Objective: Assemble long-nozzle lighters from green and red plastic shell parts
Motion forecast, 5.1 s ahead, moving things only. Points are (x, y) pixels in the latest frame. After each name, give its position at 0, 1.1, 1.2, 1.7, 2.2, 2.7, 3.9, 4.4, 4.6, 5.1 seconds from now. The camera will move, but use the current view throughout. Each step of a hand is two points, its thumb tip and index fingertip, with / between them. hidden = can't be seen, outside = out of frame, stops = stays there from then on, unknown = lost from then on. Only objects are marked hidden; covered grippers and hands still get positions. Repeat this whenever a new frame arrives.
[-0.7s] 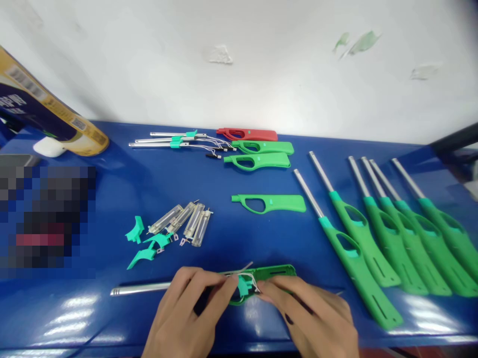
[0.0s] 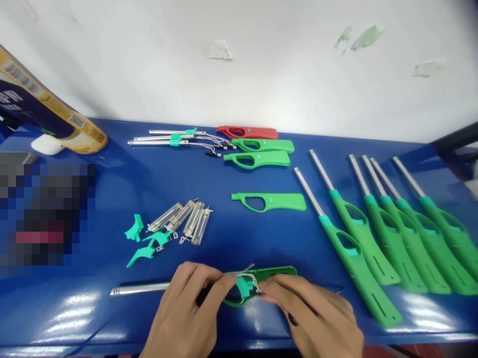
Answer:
green long-nozzle lighter body: (236, 285) (238, 282) (238, 282) (238, 282) (237, 283) (239, 283) (238, 288) (228, 290) stops
small screwdriver: hidden hidden hidden hidden hidden (291, 315) (305, 317) (279, 295) (281, 306) (321, 274)
left hand: (206, 284)/(235, 278) (207, 294)/(231, 277) (207, 296)/(229, 279) (210, 294)/(235, 279) (213, 287)/(235, 279) (219, 309)/(236, 300) (219, 298)/(232, 280) (185, 292)/(209, 284) (184, 293)/(209, 284) (210, 292)/(214, 275)
right hand: (288, 301)/(265, 291) (283, 297)/(262, 288) (284, 297)/(263, 289) (280, 295)/(262, 288) (285, 292)/(262, 287) (290, 292)/(263, 291) (290, 281)/(261, 269) (265, 268)/(252, 276) (273, 283)/(251, 281) (280, 282)/(249, 276)

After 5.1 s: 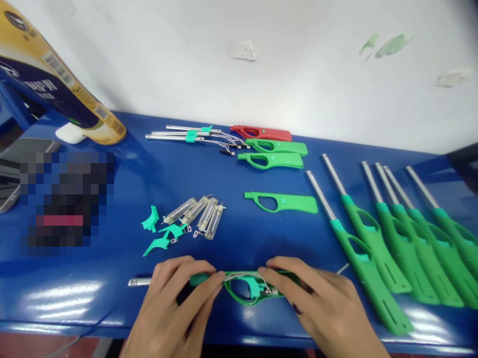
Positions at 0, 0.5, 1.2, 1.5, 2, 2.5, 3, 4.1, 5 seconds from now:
green long-nozzle lighter body: (240, 284) (236, 287) (236, 287) (236, 287) (236, 287) (236, 287) (236, 287) (250, 285) (250, 281)
clear fuel tank: (214, 222) (214, 222) (224, 226) (233, 227) (255, 248) (253, 271) (257, 275) (310, 274) (292, 282)
small screwdriver: (336, 274) (337, 297) (292, 242) (307, 246) (296, 288) (310, 322) (313, 329) (355, 321) (336, 321)
small metal clip: (196, 234) (196, 234) (202, 239) (204, 241) (210, 245) (232, 263) (236, 274) (281, 261) hidden
left hand: (224, 285)/(228, 269) (181, 248)/(190, 239) (182, 242)/(192, 238) (187, 243)/(195, 242) (201, 248)/(206, 248) (228, 258)/(231, 262) (232, 266)/(235, 270) (250, 268)/(261, 255) (253, 281)/(265, 278)
right hand: (293, 280)/(261, 272) (316, 268)/(283, 249) (230, 253)/(225, 246) (231, 237)/(239, 228) (271, 259)/(253, 234) (280, 276)/(254, 261) (291, 282)/(257, 265) (321, 289)/(306, 262) (317, 299)/(291, 274)

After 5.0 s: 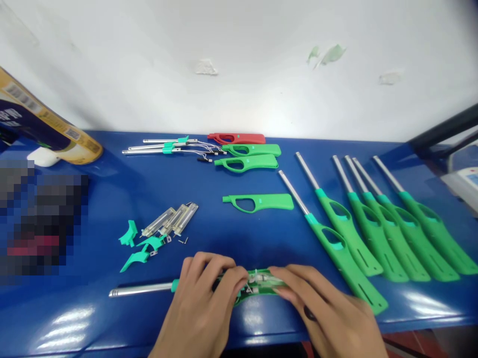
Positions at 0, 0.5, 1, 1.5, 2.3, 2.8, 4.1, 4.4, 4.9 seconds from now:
clear fuel tank: (270, 280) (270, 281) (269, 284) (270, 288) (270, 290) (271, 292) (274, 277) stops
small screwdriver: (311, 312) (312, 313) (304, 300) (298, 290) (311, 301) (321, 309) hidden hidden hidden
left hand: (233, 284)/(246, 279) (232, 279)/(246, 283) (235, 283)/(249, 286) (235, 292)/(249, 289) (236, 287)/(251, 291) (231, 291)/(249, 297) (214, 290)/(232, 280) (225, 300)/(241, 287) (223, 300)/(238, 293)
right hand: (294, 294)/(270, 272) (292, 292)/(272, 273) (299, 295)/(271, 276) (304, 295)/(271, 279) unknown

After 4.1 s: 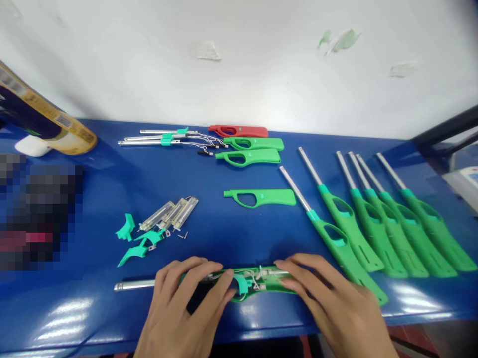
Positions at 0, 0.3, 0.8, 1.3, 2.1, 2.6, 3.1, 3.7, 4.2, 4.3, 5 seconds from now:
green long-nozzle lighter body: (236, 281) (236, 280) (236, 279) (235, 279) (228, 280) (220, 284) (224, 285) (223, 281) (224, 280) (224, 280) (225, 295)
green plastic shell half: (261, 197) (261, 197) (261, 197) (261, 197) (261, 197) (257, 220) (251, 285) (248, 283) (248, 282) (248, 282) (252, 297)
small screwdriver: hidden hidden hidden hidden (365, 234) (361, 245) (373, 316) (360, 306) (350, 299) (352, 302) hidden
left hand: (214, 285)/(232, 275) (225, 295)/(242, 282) (223, 295)/(239, 287) (218, 295)/(252, 281) (223, 292)/(246, 275) (178, 285)/(202, 274) (187, 281)/(211, 267) (183, 280)/(210, 269) (181, 279)/(209, 269) (183, 280)/(211, 268) (173, 310)/(204, 283)
right hand: (300, 282)/(278, 265) (298, 281)/(275, 264) (301, 279)/(273, 266) (302, 279)/(270, 263) (282, 209)/(270, 186) (311, 240)/(265, 212) (312, 316)/(261, 278) (299, 313)/(256, 275) (312, 309)/(253, 274) (314, 314)/(253, 276) (281, 310)/(264, 276)

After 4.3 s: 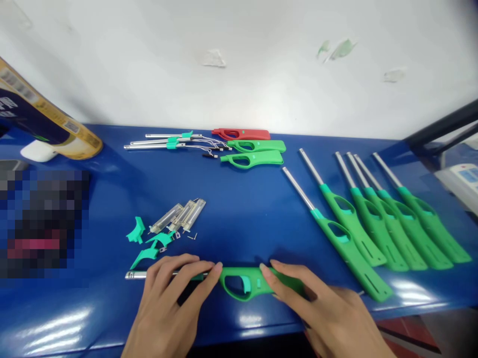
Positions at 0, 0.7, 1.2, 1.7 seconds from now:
green long-nozzle lighter body: (235, 279) (237, 294) (242, 321) (238, 326)
green plastic shell half: (258, 280) (263, 294) (280, 326) (273, 336)
left hand: (194, 281)/(221, 268) (186, 311)/(216, 283) (182, 342)/(221, 301) (170, 318)/(220, 300)
right hand: (323, 309)/(262, 274) (292, 305)/(273, 274) (293, 356)/(280, 311) outside/(278, 315)

